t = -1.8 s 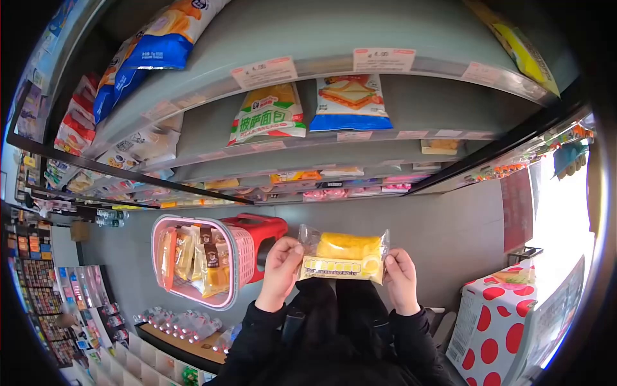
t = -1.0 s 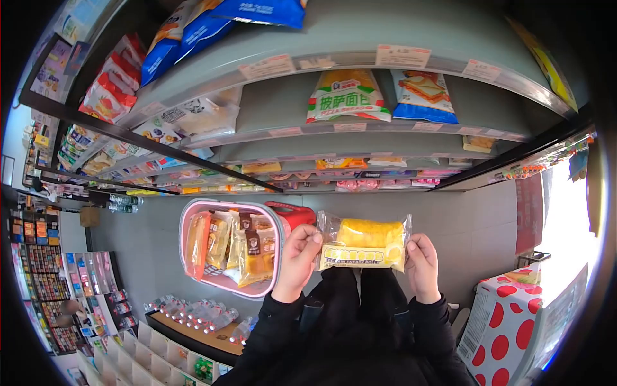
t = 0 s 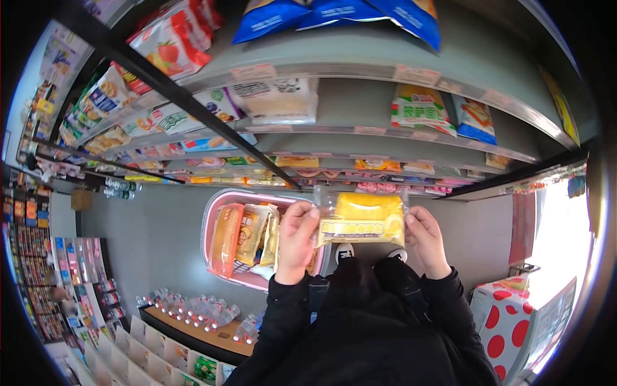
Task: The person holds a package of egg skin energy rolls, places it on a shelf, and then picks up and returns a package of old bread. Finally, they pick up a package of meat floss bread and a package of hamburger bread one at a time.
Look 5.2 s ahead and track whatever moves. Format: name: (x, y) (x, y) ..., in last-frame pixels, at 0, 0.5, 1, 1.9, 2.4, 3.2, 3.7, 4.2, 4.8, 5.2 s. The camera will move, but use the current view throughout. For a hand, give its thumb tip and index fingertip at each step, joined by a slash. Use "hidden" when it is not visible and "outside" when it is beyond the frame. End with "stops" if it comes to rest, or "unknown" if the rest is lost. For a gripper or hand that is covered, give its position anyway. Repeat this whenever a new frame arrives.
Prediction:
yellow egg skin energy roll package: (362, 217) (338, 200) (336, 196) (423, 201) (443, 204) (455, 210) (480, 222) (481, 232) (444, 237) (427, 243)
left hand: (312, 213)/(314, 208) (295, 199)/(297, 198) (287, 200)/(287, 197) (378, 190)/(377, 188) (407, 191)/(407, 191) (420, 201)/(421, 198) (458, 220)/(454, 214) (458, 228)/(455, 224) (413, 232)/(413, 232) (403, 236)/(402, 237)
right hand: (410, 217)/(404, 220) (386, 195)/(379, 197) (386, 194)/(382, 196) (460, 210)/(455, 210) (474, 213)/(469, 214) (485, 215)/(479, 213) (504, 223)/(498, 221) (506, 230)/(500, 230) (473, 237)/(466, 238) (455, 247)/(450, 246)

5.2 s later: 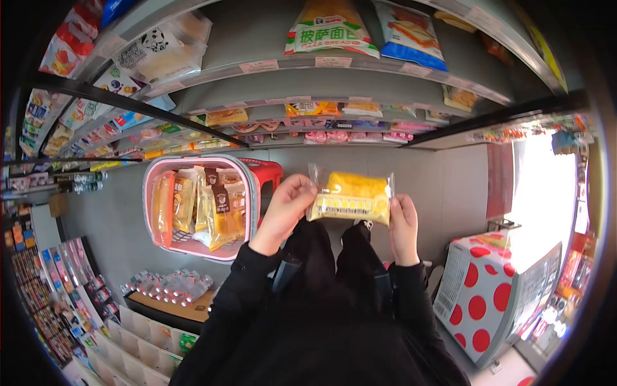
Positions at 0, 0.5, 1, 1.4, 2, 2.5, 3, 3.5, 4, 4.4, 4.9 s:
yellow egg skin energy roll package: (352, 195) (349, 192) (313, 194) (300, 192) (305, 189) (302, 188) (300, 183) (303, 173) (304, 173) (317, 177) (366, 184)
left hand: (313, 187)/(314, 189) (323, 198)/(321, 197) (292, 201)/(290, 200) (278, 199)/(276, 199) (284, 194)/(280, 194) (280, 195)/(278, 193) (279, 192)/(278, 190) (282, 185)/(279, 183) (281, 183)/(278, 180) (293, 182)/(289, 181) (342, 181)/(340, 180)
right hand: (396, 200)/(388, 199) (379, 185)/(377, 187) (338, 186)/(336, 188) (328, 185)/(327, 185) (333, 184)/(333, 184) (330, 181)/(329, 181) (325, 175)/(323, 174) (322, 167)/(319, 162) (323, 168)/(321, 164) (346, 171)/(344, 172) (391, 189)/(389, 188)

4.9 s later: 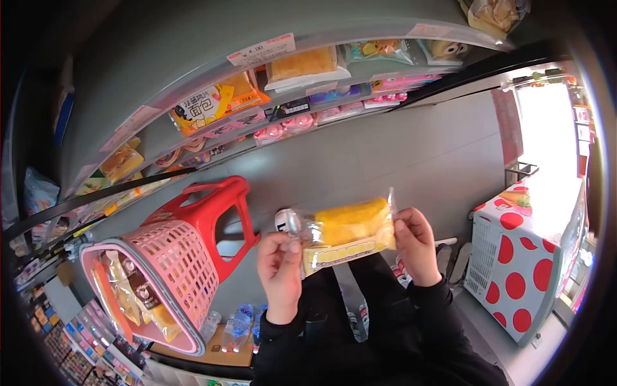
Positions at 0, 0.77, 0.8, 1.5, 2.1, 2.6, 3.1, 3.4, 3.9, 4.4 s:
yellow egg skin energy roll package: (346, 232) (392, 227) (392, 227) (396, 225) (434, 207) (480, 209) (503, 239) (496, 232) (509, 222) (493, 250)
left hand: (292, 246)/(288, 242) (350, 236)/(346, 236) (349, 237)/(345, 236) (351, 236)/(346, 232) (394, 211)/(388, 209) (445, 214)/(439, 210) (448, 271)/(442, 264) (444, 252)/(438, 247) (472, 234)/(470, 225) (441, 270)/(437, 261)
right hand: (399, 223)/(394, 221) (438, 218)/(434, 218) (437, 218)/(433, 219) (441, 215)/(437, 214) (469, 208)/(465, 209) (507, 210)/(504, 211) (532, 226)/(528, 227) (523, 226)/(519, 225) (533, 221)/(530, 223) (523, 241)/(522, 242)

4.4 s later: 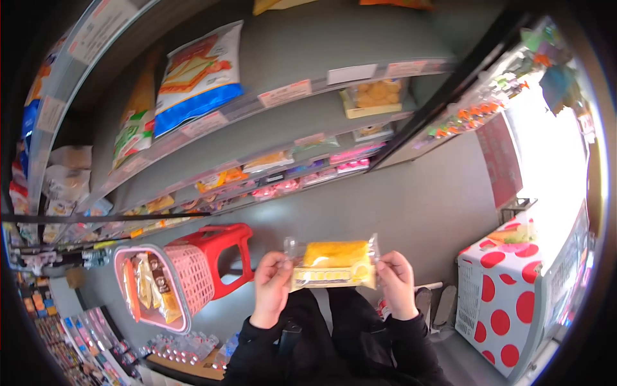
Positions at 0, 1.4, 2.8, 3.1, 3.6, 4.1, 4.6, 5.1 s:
yellow egg skin energy roll package: (333, 263) (299, 279) (314, 243) (295, 252) (239, 274) (198, 292) (180, 291) (133, 301)
left hand: (287, 264)/(285, 259) (251, 282)/(251, 279) (271, 244)/(270, 240) (253, 253)/(253, 250) (207, 277)/(207, 274) (174, 298)/(174, 295) (159, 297)/(160, 295) (116, 301)/(116, 298)
right hand: (380, 265)/(379, 266) (351, 277)/(349, 277) (358, 244)/(358, 245) (344, 252)/(344, 252) (279, 272)/(280, 273) (233, 286)/(233, 286) (208, 286)/(209, 286) (157, 305)/(160, 305)

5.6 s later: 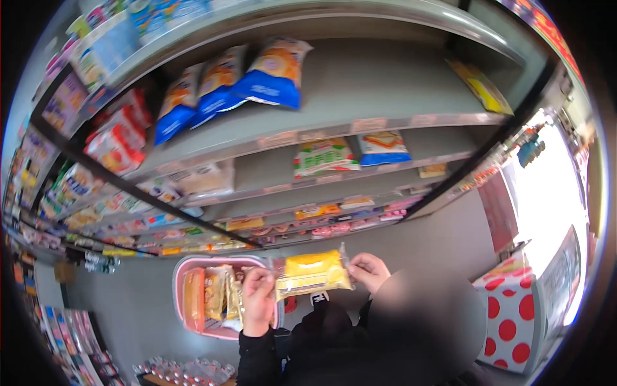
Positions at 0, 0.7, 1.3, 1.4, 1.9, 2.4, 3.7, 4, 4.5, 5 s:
yellow egg skin energy roll package: (311, 272) (375, 244) (430, 225) (432, 225) (453, 211) (449, 209) (449, 237) (440, 245) (478, 170) (455, 92)
left hand: (270, 278)/(268, 274) (337, 243)/(336, 240) (404, 220)/(401, 218) (406, 222)/(404, 219) (430, 209)/(427, 206) (425, 211)/(421, 208) (424, 245)/(421, 242) (411, 250)/(410, 248) (455, 157)/(454, 154) (429, 80)/(422, 81)
right hand: (350, 268)/(349, 269) (411, 243)/(410, 243) (456, 227)/(455, 227) (460, 226)/(458, 227) (479, 210)/(477, 210) (477, 207)/(475, 206) (476, 230)/(474, 232) (467, 236)/(464, 238) (502, 177)/(498, 177) (484, 91)/(480, 94)

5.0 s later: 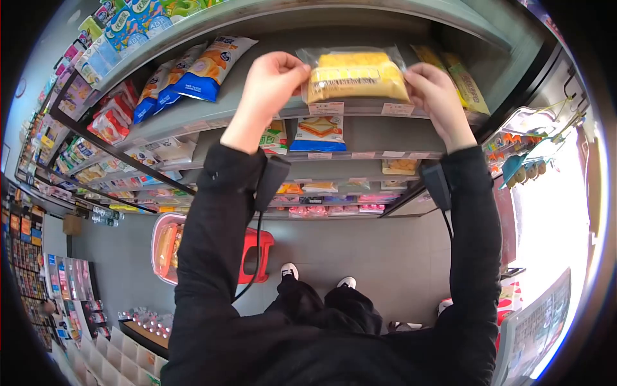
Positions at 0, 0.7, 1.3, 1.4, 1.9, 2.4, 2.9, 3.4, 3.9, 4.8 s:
yellow and brown old bread package: (207, 260) (207, 260) (207, 260) (207, 260) (201, 258) (205, 258) (162, 244) (248, 247) (266, 244) (314, 241)
left hand: (307, 67)/(307, 69) (308, 57)/(305, 61) (239, 133)/(235, 119) (227, 205)/(224, 195) (190, 273)/(187, 269) (202, 275)/(195, 269) (162, 258)/(162, 246) (219, 257)/(235, 243) (231, 247)/(246, 239) (287, 238)/(296, 237)
right hand: (410, 74)/(407, 78) (392, 65)/(393, 67) (383, 120)/(388, 103) (336, 178)/(334, 162) (207, 249)/(202, 240) (198, 242)/(201, 241) (135, 232)/(136, 229) (285, 236)/(292, 214) (301, 271)/(299, 257) (341, 266)/(338, 258)

